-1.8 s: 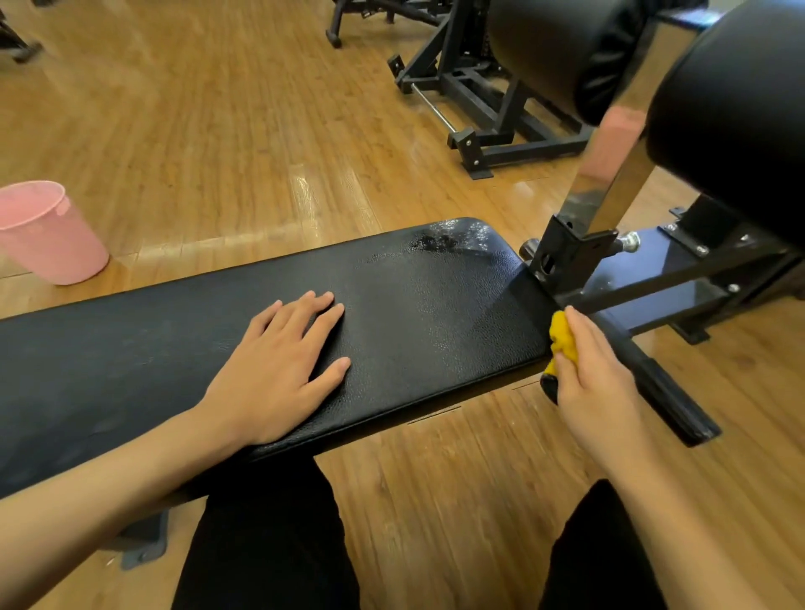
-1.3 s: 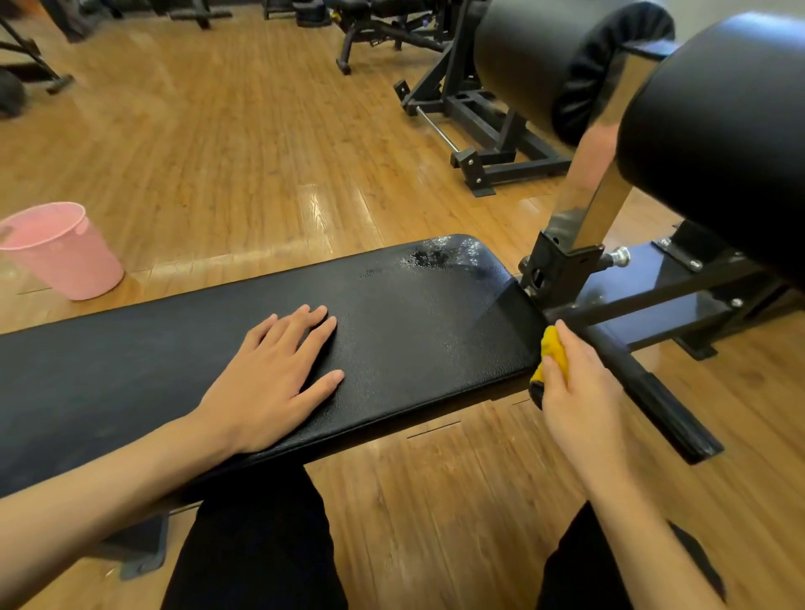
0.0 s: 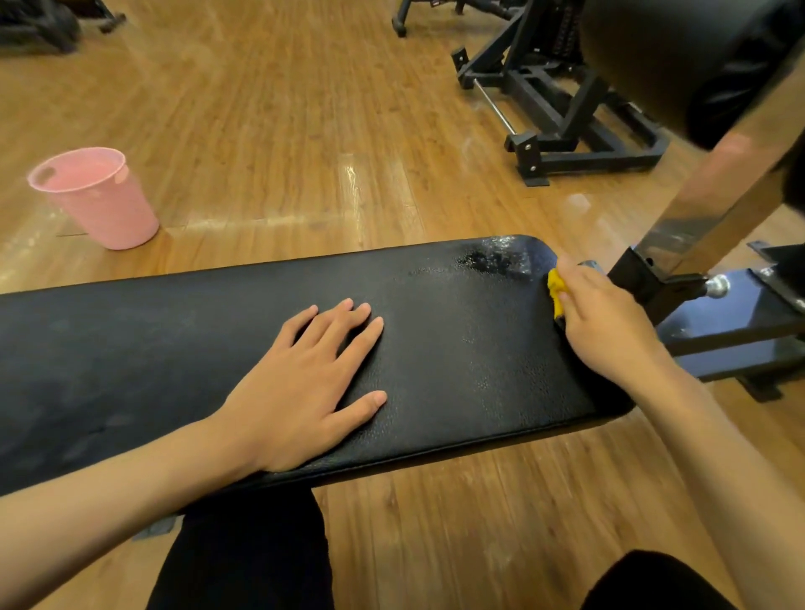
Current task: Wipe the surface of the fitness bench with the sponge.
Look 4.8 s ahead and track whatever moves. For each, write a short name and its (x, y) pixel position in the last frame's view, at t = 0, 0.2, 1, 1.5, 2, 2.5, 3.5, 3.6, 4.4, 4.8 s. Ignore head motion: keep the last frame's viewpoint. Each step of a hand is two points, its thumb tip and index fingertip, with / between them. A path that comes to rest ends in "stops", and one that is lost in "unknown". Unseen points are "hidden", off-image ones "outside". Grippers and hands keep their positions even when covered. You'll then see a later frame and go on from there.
yellow sponge: (556, 292) (510, 240) hidden hidden (512, 252) (407, 251) (481, 239) (412, 245) (386, 425) (569, 366)
right hand: (563, 293)/(561, 270) (504, 233)/(507, 241) (371, 246)/(380, 257) (496, 245)/(496, 225) (517, 250)/(510, 224) (404, 237)/(417, 255) (481, 231)/(480, 228) (416, 239)/(417, 241) (371, 449)/(372, 398) (580, 380)/(582, 341)

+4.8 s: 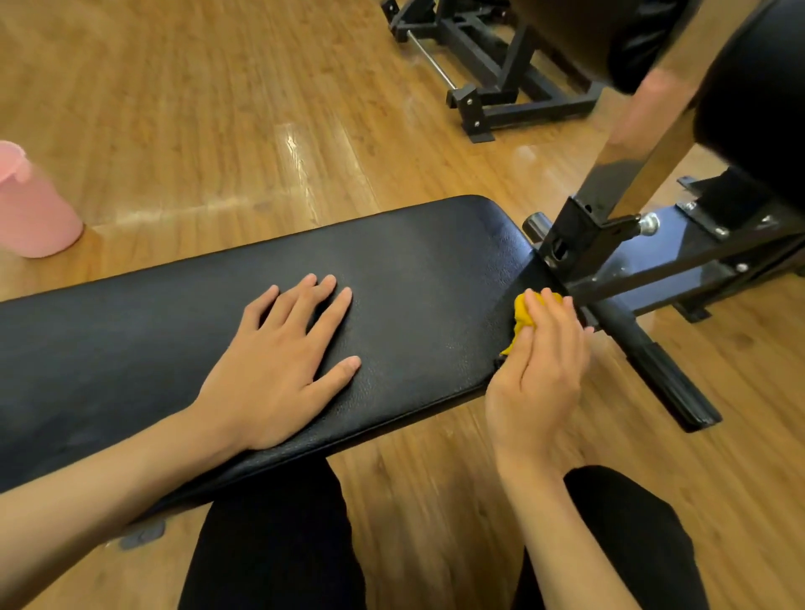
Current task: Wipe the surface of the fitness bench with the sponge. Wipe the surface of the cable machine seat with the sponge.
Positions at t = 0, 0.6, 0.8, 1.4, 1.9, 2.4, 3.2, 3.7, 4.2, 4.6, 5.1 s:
yellow sponge: (525, 317) (421, 235) (396, 215) (268, 504) hidden hidden outside outside outside outside outside
right hand: (535, 328)/(534, 292) (217, 244)/(237, 260) (385, 200)/(406, 222) (166, 473)/outside unknown

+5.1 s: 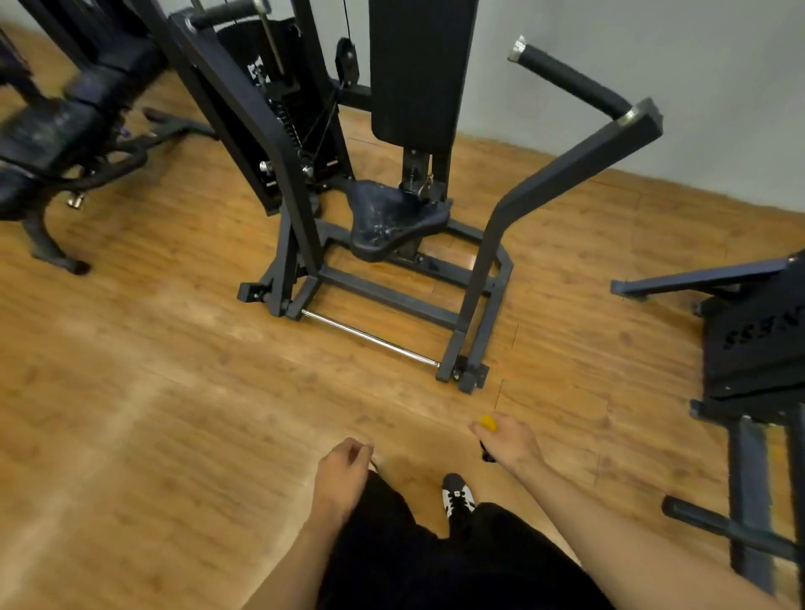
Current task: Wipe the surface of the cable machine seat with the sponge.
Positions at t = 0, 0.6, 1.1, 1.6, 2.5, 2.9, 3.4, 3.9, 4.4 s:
yellow sponge: (488, 428) (408, 285) (395, 243) (416, 239) (440, 212) (429, 214) (434, 211) (440, 212) (447, 211)
left hand: (368, 445)/(369, 466) (325, 245)/(323, 259) (360, 205)/(355, 210) (385, 222)/(392, 217) (388, 230)/(398, 223) stops
right hand: (471, 420)/(481, 424) (398, 276)/(402, 291) (391, 231)/(395, 245) (416, 233)/(427, 237) (440, 212)/(447, 202) (428, 218)/(437, 208) (435, 214)/(440, 204) (439, 215)/(448, 205) (445, 213)/(456, 206)

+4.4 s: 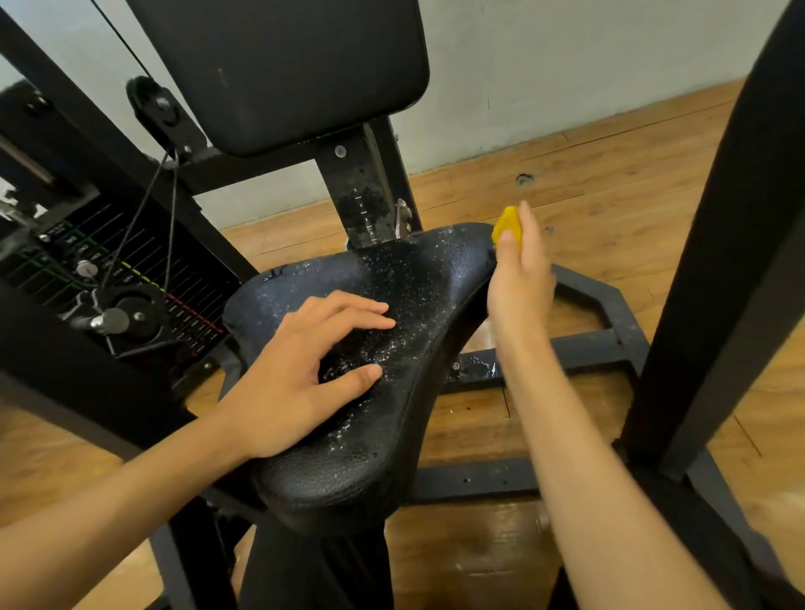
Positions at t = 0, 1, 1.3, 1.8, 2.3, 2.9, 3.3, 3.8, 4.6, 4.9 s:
yellow sponge: (507, 226) (419, 337) (422, 315) (369, 439) (429, 303) (385, 381) (415, 324) (347, 450) (449, 284) (363, 446)
left hand: (381, 362)/(396, 325) (383, 363)/(398, 326) (378, 363)/(396, 326) (365, 365)/(391, 327) (365, 362)/(391, 326) (361, 363)/(391, 323) (353, 362)/(391, 328) (323, 362)/(364, 326) (325, 361)/(359, 322) (322, 355)/(359, 319)
right hand: (509, 232)/(521, 202) (420, 352)/(428, 294) (438, 315)/(439, 264) (380, 447)/(355, 392) (443, 302)/(427, 271) (392, 364)/(373, 325) (422, 312)/(403, 283) (346, 429)/(320, 384) (452, 268)/(430, 253) (368, 433)/(334, 406)

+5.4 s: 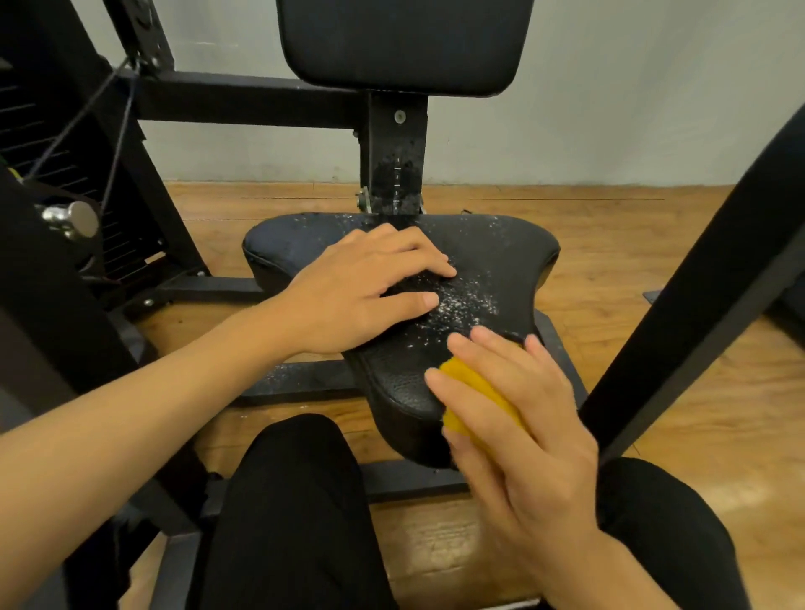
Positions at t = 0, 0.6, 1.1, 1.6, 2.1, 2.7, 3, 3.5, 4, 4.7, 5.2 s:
yellow sponge: (473, 396) (346, 361) (370, 390) (493, 336) (510, 226) (498, 231) (506, 252) (486, 215) (485, 217) (485, 224) (497, 343)
left hand: (435, 286)/(453, 268) (421, 274)/(451, 272) (424, 275)/(451, 274) (432, 277)/(457, 273) (435, 282)/(451, 271) (442, 273)/(448, 258) (442, 259)/(448, 254) (440, 272)/(444, 256) (429, 267)/(432, 247) (415, 266)/(431, 253) (413, 268)/(431, 254)
right hand: (454, 405)/(428, 367) (335, 423)/(314, 392) (378, 397)/(346, 363) (489, 322)/(480, 276) (506, 219)/(499, 204) (502, 221)/(487, 204) (511, 245)/(497, 214) (482, 208)/(485, 198) (482, 209)/(481, 197) (483, 215)/(476, 203) (497, 361)/(457, 296)

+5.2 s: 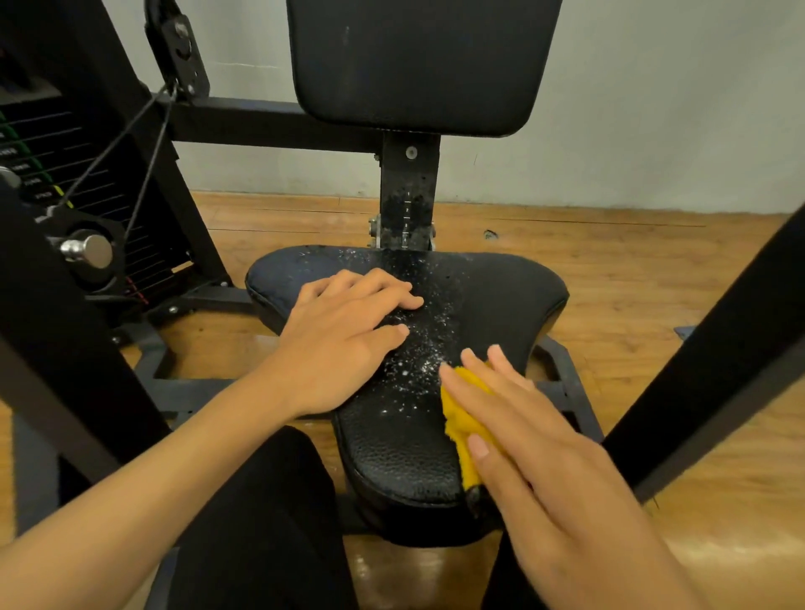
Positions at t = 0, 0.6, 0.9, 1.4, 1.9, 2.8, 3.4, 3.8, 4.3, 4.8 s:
yellow sponge: (465, 425) (472, 324) (474, 312) (450, 321) (465, 248) (450, 252) (419, 327) (429, 287) (421, 305) (425, 371)
left hand: (402, 319)/(426, 300) (396, 316)/(427, 297) (396, 315)/(429, 295) (397, 311)/(426, 298) (394, 308)/(425, 299) (396, 310)/(422, 298) (400, 302)/(416, 292) (392, 313)/(412, 293) (395, 311)/(410, 293) (390, 310)/(399, 298)
right hand: (464, 445)/(430, 369) (474, 318)/(454, 283) (473, 300)/(453, 273) (457, 323)/(432, 286) (469, 242)/(470, 253) (456, 247)/(450, 239) (435, 312)/(420, 261) (440, 280)/(423, 246) (430, 288)/(417, 253) (421, 352)/(403, 291)

